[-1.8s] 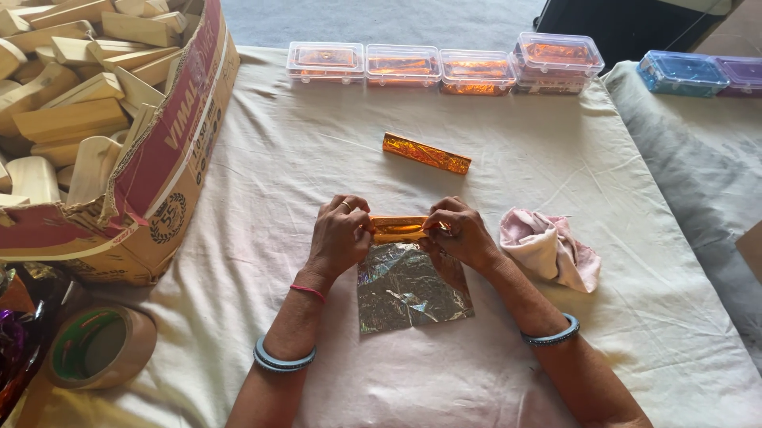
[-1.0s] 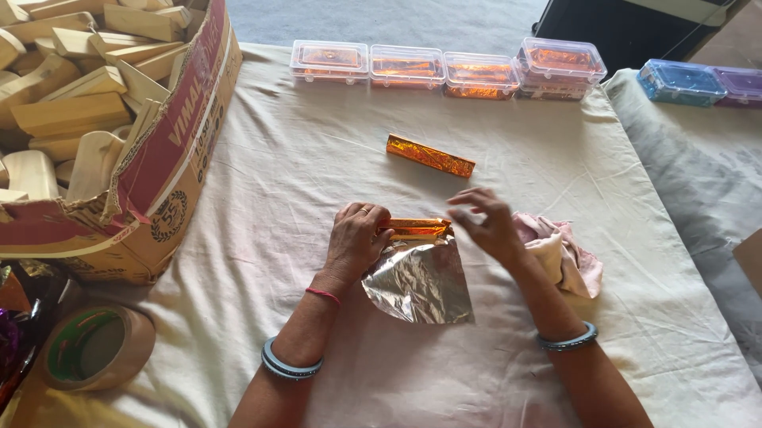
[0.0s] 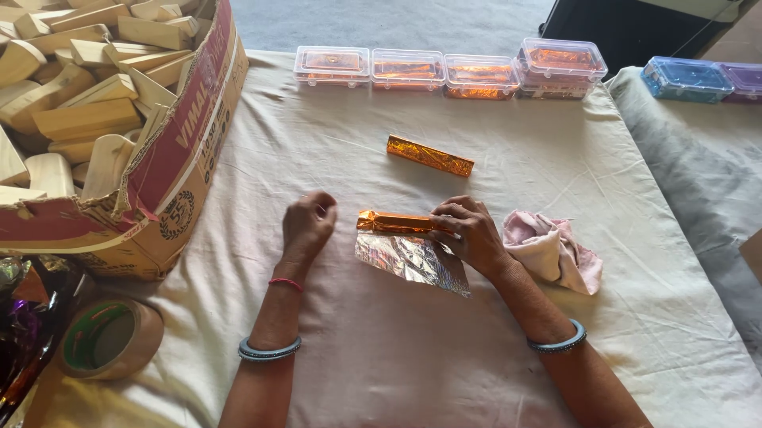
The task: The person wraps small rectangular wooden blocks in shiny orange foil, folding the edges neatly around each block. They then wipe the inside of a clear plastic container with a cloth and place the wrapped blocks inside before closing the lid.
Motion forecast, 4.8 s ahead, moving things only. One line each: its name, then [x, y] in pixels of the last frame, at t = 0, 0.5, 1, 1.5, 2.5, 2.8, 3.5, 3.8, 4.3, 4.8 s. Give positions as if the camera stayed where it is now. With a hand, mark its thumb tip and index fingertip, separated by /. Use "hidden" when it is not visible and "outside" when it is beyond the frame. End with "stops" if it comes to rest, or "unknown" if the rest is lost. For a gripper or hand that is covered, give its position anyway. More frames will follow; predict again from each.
left hand: [340, 206]/[339, 206] [363, 211]/[357, 214] [393, 232]/[388, 220] [395, 233]/[391, 224] [394, 233]/[390, 210] [390, 231]/[388, 215] [399, 242]/[393, 217] [390, 236]/[388, 218] [398, 239]/[391, 220] [395, 243]/[391, 219]
right hand: [431, 236]/[431, 221] [433, 235]/[432, 221] [432, 235]/[430, 221] [427, 242]/[441, 224] [431, 237]/[433, 215] [432, 233]/[430, 219] [432, 234]/[430, 203] [431, 232]/[429, 214] stops

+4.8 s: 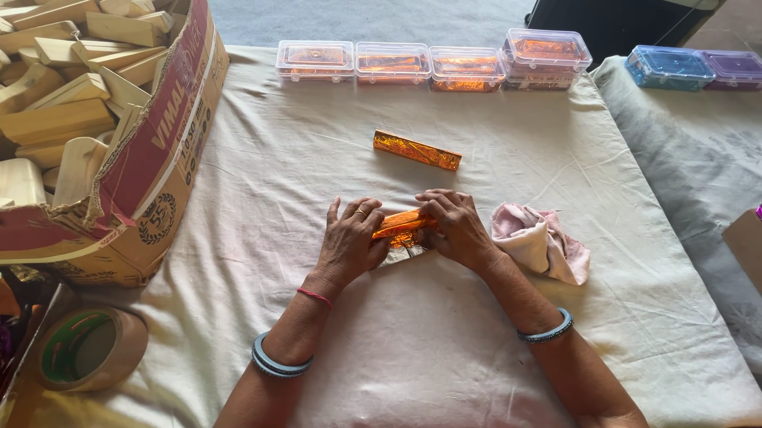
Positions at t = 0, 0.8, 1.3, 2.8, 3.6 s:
orange foil-wrapped block: [401, 224] [402, 238] [400, 244] [421, 172] [430, 175]
pink cloth: [539, 243] [539, 243] [539, 243] [539, 243] [573, 259]
left hand: [386, 240]/[382, 216] [385, 243]/[380, 229] [369, 216]/[367, 214] [373, 224]/[370, 215] [379, 232]/[374, 219]
right hand: [426, 231]/[419, 206] [418, 236]/[422, 229] [418, 252]/[416, 233] [434, 186]/[436, 165] [490, 232]/[503, 213]

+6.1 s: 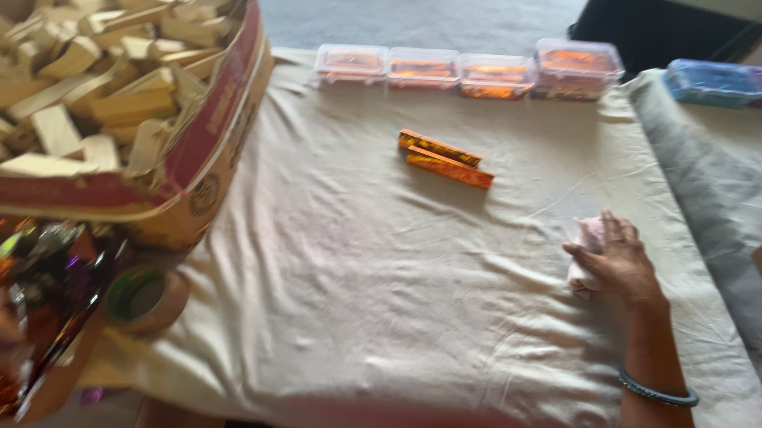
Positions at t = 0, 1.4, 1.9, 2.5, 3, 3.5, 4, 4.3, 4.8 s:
pink cloth: [588, 253] [459, 278] [417, 257] [413, 278] [492, 237] [468, 215] [462, 243] [473, 270] [473, 270]
clear plastic hinged container: hidden [426, 256] [433, 260] [438, 261] [439, 270] [425, 243] [420, 239] [414, 235] [419, 240]
right hand: [564, 251]/[608, 213] [462, 283]/[457, 253] [417, 286]/[411, 261] [420, 301]/[409, 276] [482, 249]/[494, 221] [466, 245]/[467, 213] [483, 265]/[465, 241] [501, 365]/[475, 329] outside

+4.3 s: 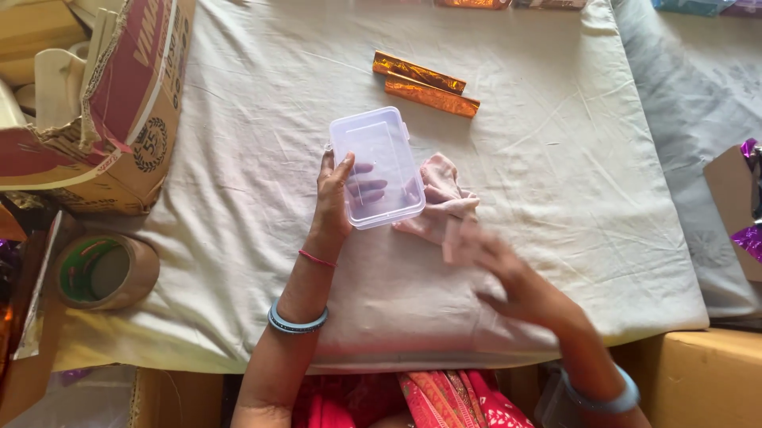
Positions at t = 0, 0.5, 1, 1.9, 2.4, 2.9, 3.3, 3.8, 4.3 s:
pink cloth: [439, 200] [439, 200] [439, 200] [439, 200] [439, 200] [439, 200] [439, 200] [443, 147] [386, 189]
clear plastic hinged container: [376, 168] [383, 173] [382, 169] [382, 172] [386, 172] [385, 173] [382, 174] [390, 173] [393, 167]
right hand: [474, 292]/[449, 261] [580, 407]/[581, 385] [500, 393]/[458, 395] [611, 409]/[581, 355] unknown

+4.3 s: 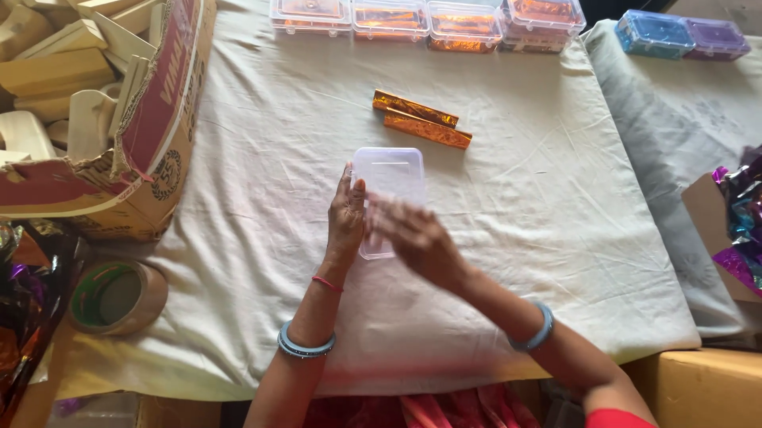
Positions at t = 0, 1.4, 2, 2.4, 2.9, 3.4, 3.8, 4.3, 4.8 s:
pink cloth: [383, 216] [411, 212] [404, 228] [458, 188] [458, 183] [362, 195] [405, 187] [438, 175] [428, 182]
clear plastic hinged container: [389, 196] [375, 197] [361, 183] [402, 214] [367, 191] [389, 191] [373, 197] [372, 184] [375, 180]
left hand: [359, 181]/[349, 162] [339, 179]/[352, 169] [324, 185]/[335, 183] [332, 180]/[334, 160] [327, 177]/[329, 176] [336, 181]/[348, 179] [323, 180]/[337, 181] [392, 262]/[375, 182] [385, 207]/[375, 182]
right hand: [391, 233]/[376, 215] [420, 219]/[414, 198] [403, 230]/[417, 196] [454, 181]/[446, 157] [458, 167]/[457, 161] [364, 219]/[360, 189] [417, 193]/[414, 169] [448, 176]/[446, 165] [430, 183]/[429, 169]

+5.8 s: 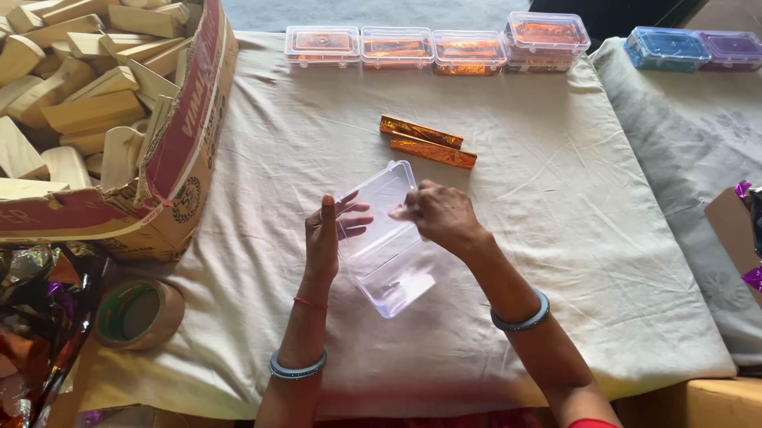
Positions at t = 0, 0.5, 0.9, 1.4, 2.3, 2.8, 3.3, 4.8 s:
pink cloth: [405, 212] [354, 205] [369, 192] [387, 178] [357, 221] [407, 211] [420, 207] [385, 237]
clear plastic hinged container: [382, 240] [402, 220] [401, 219] [390, 231] [397, 229] [376, 221] [392, 209] [394, 206]
left hand: [324, 198]/[356, 193] [327, 201]/[361, 192] [333, 203]/[357, 192] [342, 203]/[358, 192] [326, 206]/[354, 184] [327, 201]/[338, 179] [364, 211]/[377, 197] [362, 219]/[371, 206]
right hand: [407, 206]/[410, 202] [353, 228]/[346, 216] [366, 212]/[361, 198] [397, 175]/[393, 161] [353, 228]/[349, 214] [407, 216]/[399, 202] [422, 212]/[423, 191] [386, 237]/[381, 219]

